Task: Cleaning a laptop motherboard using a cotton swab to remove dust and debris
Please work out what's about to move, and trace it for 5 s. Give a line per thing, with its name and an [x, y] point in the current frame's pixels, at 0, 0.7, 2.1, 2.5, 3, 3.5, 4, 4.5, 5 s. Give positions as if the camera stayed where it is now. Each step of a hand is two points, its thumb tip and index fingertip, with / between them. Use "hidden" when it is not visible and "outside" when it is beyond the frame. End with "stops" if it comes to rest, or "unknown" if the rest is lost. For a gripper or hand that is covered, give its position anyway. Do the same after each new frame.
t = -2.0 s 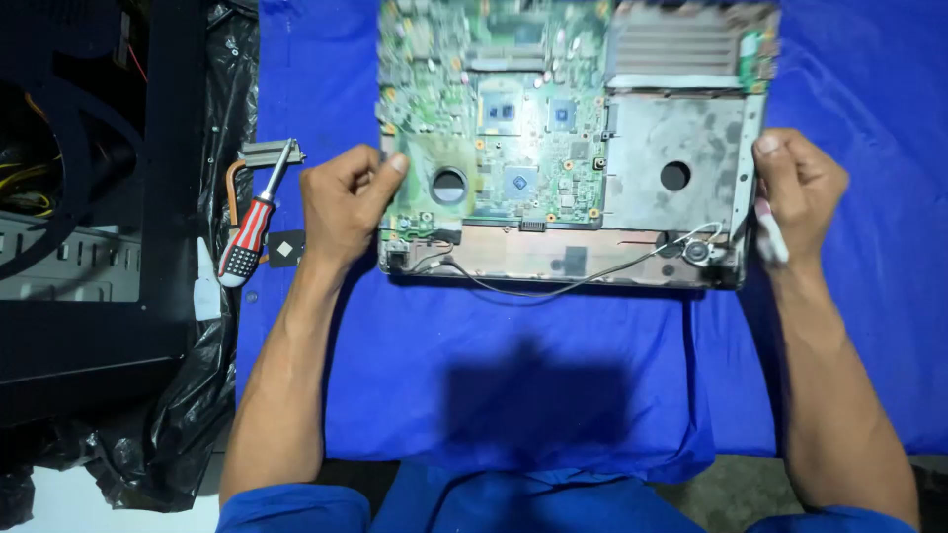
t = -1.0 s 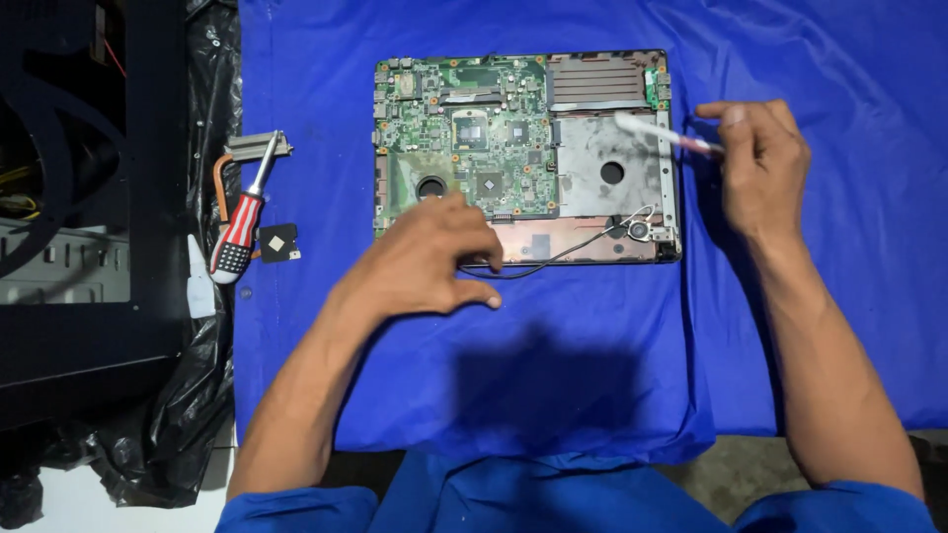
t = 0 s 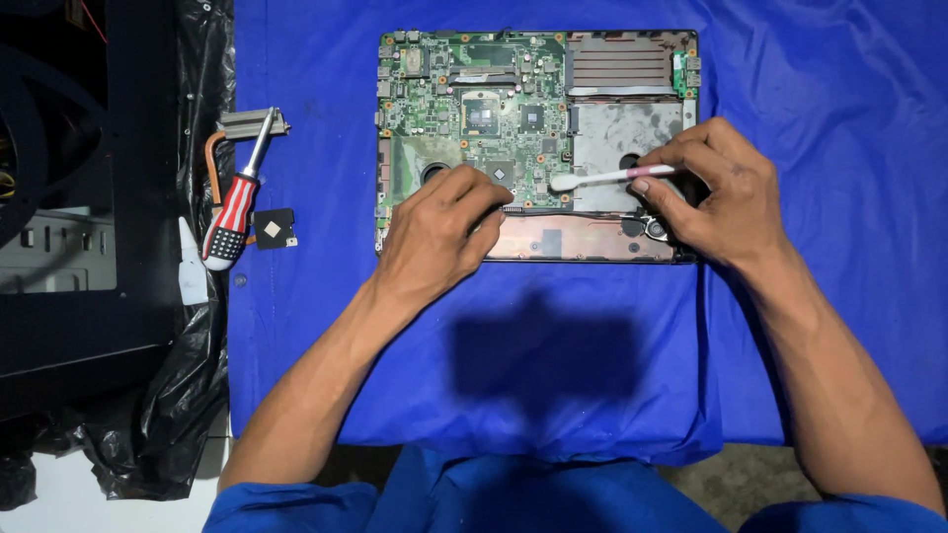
white and pink toothbrush: [619, 176] [514, 276] [508, 269] [530, 188] [581, 183] [484, 189] [441, 143] [430, 144] [455, 100]
thin black cable: [541, 213] [516, 212] [510, 210] [504, 223] stops
left hand: [502, 211]/[505, 203] [501, 209]/[492, 211] [500, 207]/[486, 212] [467, 176]/[462, 167] [425, 143]/[416, 98] [431, 153]/[416, 89] [429, 153]/[419, 94] [423, 152]/[405, 82] [424, 149]/[368, 77]
right hand: [634, 178]/[642, 163] [524, 217]/[531, 205] [523, 210]/[530, 199] [558, 209]/[567, 156] [628, 174]/[611, 167] [508, 240]/[523, 236] [465, 202]/[466, 190] [460, 209]/[464, 181] [502, 90]/[475, 91]

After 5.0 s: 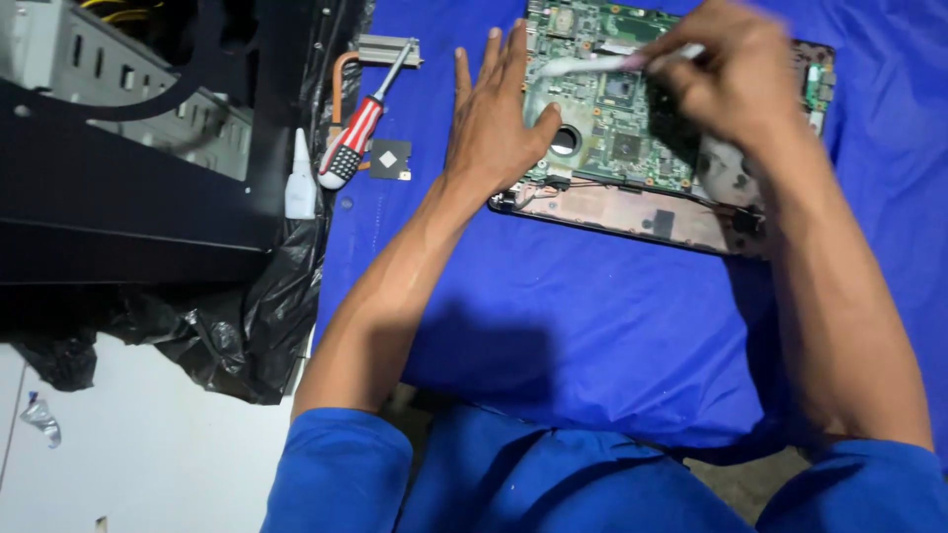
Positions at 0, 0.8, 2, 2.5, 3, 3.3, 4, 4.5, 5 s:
white and pink toothbrush: [610, 62] [543, 47] [670, 53] [753, 83] [736, 124] [721, 149] [710, 166] [726, 132] [754, 105]
left hand: [553, 108]/[521, 25] [531, 112]/[520, 29] [546, 108]/[524, 26] stops
right hand: [660, 61]/[636, 56] [541, 105]/[548, 102] [727, 64]/[706, 45] [801, 107]/[792, 85] [775, 124]/[787, 121] [750, 127]/[781, 140] [731, 148]/[766, 149] [751, 121]/[790, 134] [773, 98]/[813, 114]

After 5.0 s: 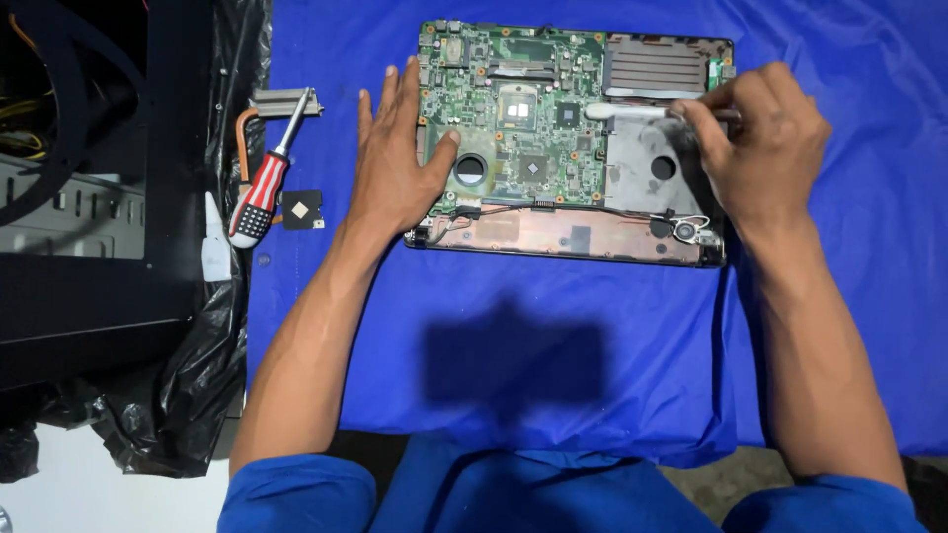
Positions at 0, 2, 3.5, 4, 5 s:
white and pink toothbrush: [655, 113] [604, 104] [575, 122] [497, 109] [470, 43]
left hand: [453, 136]/[414, 62] [500, 108]/[508, 126] [439, 8]/[442, 26] [439, 7]/[443, 24] outside/[421, 10]
right hand: [672, 104]/[712, 116] [646, 107]/[634, 99] [632, 196]/[595, 134] [568, 147]/[514, 104] [548, 62]/[492, 36]

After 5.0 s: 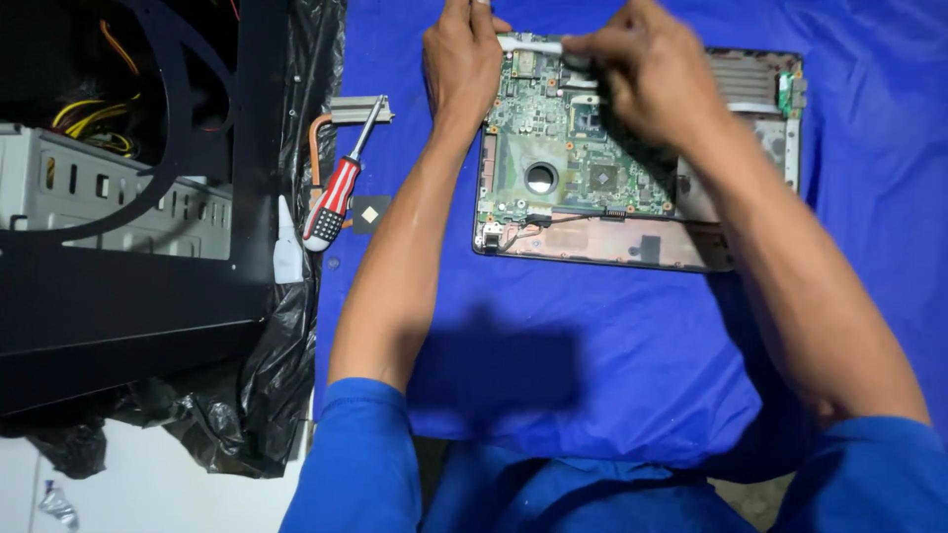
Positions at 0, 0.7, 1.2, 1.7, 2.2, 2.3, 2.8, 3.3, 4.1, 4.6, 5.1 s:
white and pink toothbrush: [545, 47] [547, 96] [587, 104] [598, 113] [624, 146] [651, 135] [681, 181] [668, 195] [675, 168] [718, 121] [701, 108]
left hand: outside/[492, 15] [477, 6]/[507, 28] [477, 10]/[507, 29] [476, 12]/[500, 25] [478, 5]/[503, 28] [477, 8]/[504, 26] [484, 2]/[496, 20] outside/[495, 17] outside outside/[500, 25] outside
right hand: [623, 67]/[569, 41] [625, 104]/[569, 85] [670, 127]/[622, 104] [677, 156]/[632, 117] [699, 150]/[659, 133] [718, 142]/[692, 128] [746, 128]/[764, 172] [739, 136]/[767, 160] [736, 128]/[761, 158] [740, 112]/[797, 115] [727, 140]/[737, 111]

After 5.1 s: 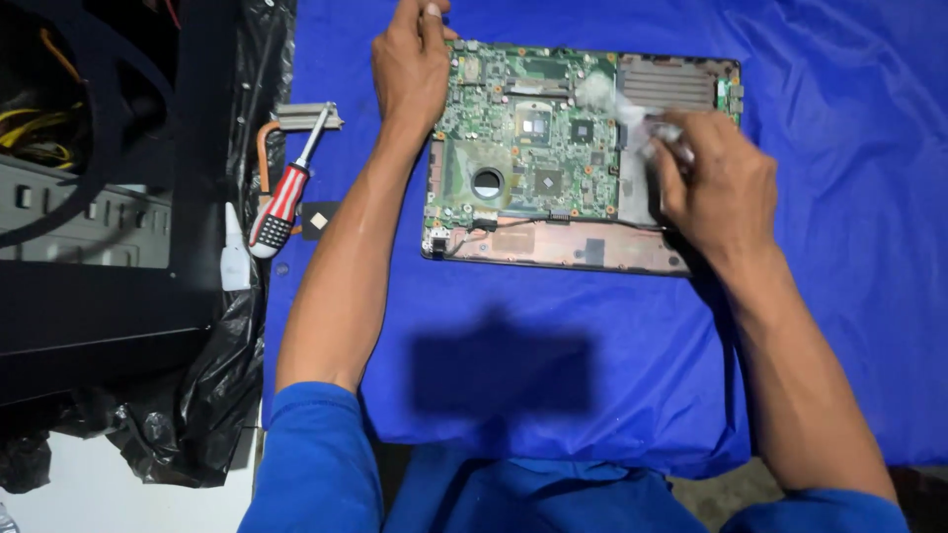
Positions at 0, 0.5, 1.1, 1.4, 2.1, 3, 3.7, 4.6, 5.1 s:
white and pink toothbrush: [634, 116] [603, 129] [580, 127] [571, 118] [663, 113] [631, 185] [645, 192] [644, 173] [622, 166]
left hand: [430, 8]/[445, 5] [428, 8]/[444, 7] [427, 20]/[449, 30] [429, 13]/[446, 31] [430, 22]/[449, 32] [434, 8]/[442, 27] [433, 6]/[444, 23] [433, 10]/[443, 31] [433, 15]/[452, 37]
right hand: [660, 146]/[666, 119] [604, 206]/[608, 154] [581, 200]/[586, 153] [581, 188]/[577, 146] [708, 133]/[686, 111] [670, 177]/[680, 172] [688, 182]/[699, 182] [683, 170]/[697, 166] [659, 160]/[679, 168]

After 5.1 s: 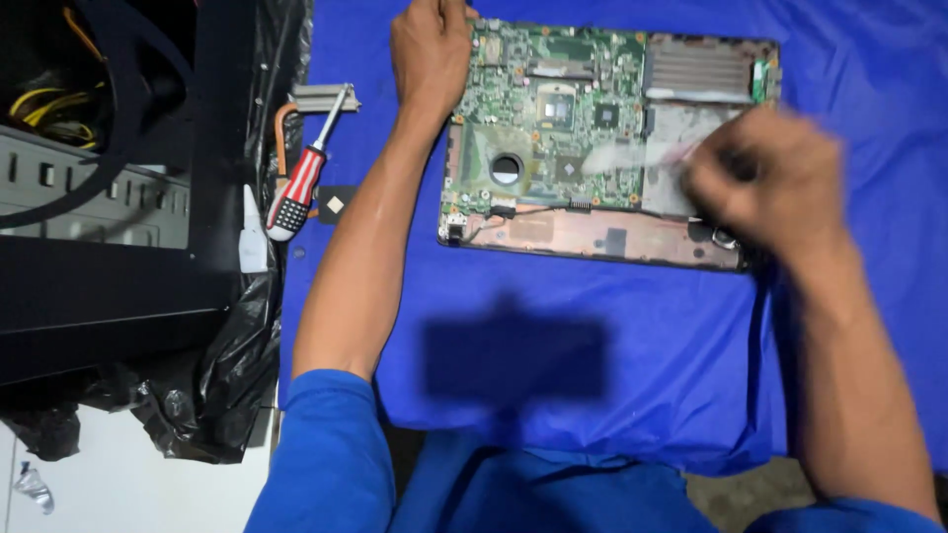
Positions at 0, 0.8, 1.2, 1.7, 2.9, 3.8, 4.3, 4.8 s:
white and pink toothbrush: [646, 154] [685, 120] [654, 117] [663, 86] [680, 81] [617, 157] [622, 161] [614, 157]
left hand: outside/[471, 18] outside/[473, 17] outside/[468, 16] [450, 7]/[472, 16] [451, 4]/[470, 13] [448, 4]/[452, 19] [446, 5]/[448, 20] unknown
right hand: [687, 148]/[708, 156] [725, 129]/[750, 127] [677, 171]/[688, 162] [689, 133]/[691, 108] [708, 108]/[716, 98] [655, 167]/[697, 185] [659, 168]/[700, 180] [634, 177]/[691, 199]

